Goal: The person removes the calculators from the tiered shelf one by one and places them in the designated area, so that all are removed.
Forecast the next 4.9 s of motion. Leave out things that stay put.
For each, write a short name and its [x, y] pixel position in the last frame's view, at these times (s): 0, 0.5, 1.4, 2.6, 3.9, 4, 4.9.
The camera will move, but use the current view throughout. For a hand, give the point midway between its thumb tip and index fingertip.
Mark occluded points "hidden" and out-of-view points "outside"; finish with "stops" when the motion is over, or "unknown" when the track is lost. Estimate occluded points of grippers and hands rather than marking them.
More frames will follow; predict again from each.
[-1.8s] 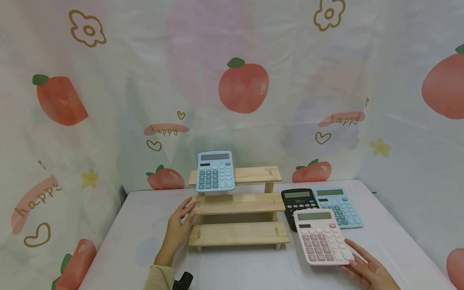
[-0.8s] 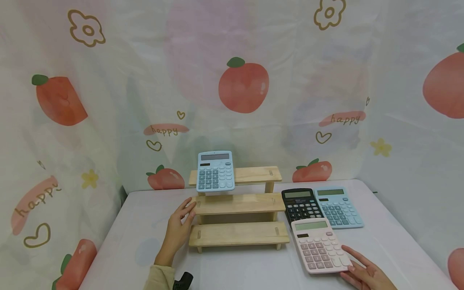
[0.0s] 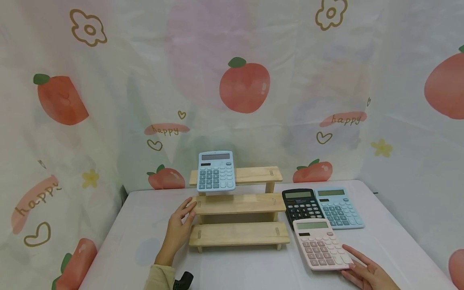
right hand: [353, 253] [350, 253] [351, 251] [345, 229] [301, 200] [299, 198] [269, 185]

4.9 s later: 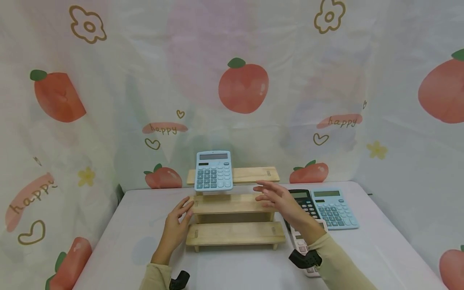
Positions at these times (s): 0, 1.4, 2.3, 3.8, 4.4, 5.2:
light blue calculator: [214, 171] [214, 171] [217, 173] [221, 172] [224, 171] [227, 172]
right hand: [267, 185] [242, 179] [241, 181] [248, 182] [251, 182] [255, 182]

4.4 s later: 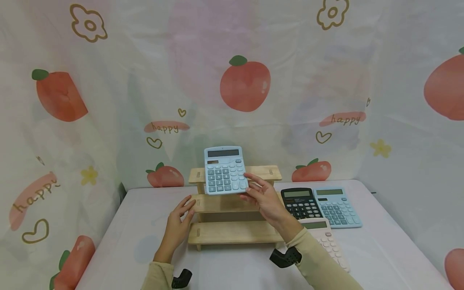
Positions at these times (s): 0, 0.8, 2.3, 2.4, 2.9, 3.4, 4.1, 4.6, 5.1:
light blue calculator: [225, 170] [229, 171] [241, 180] [242, 181] [246, 189] [251, 192] [267, 194] [277, 197] [284, 199]
right hand: [253, 180] [257, 181] [271, 191] [272, 192] [276, 198] [282, 202] [298, 206] [308, 209] [315, 210]

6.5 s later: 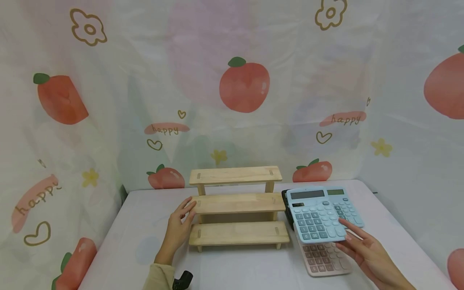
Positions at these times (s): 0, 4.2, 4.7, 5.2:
light blue calculator: [315, 215] hidden [361, 242] [361, 242]

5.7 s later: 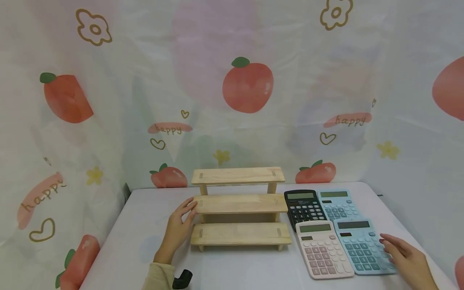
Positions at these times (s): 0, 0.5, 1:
right hand: [390, 237] [370, 224] [353, 216]

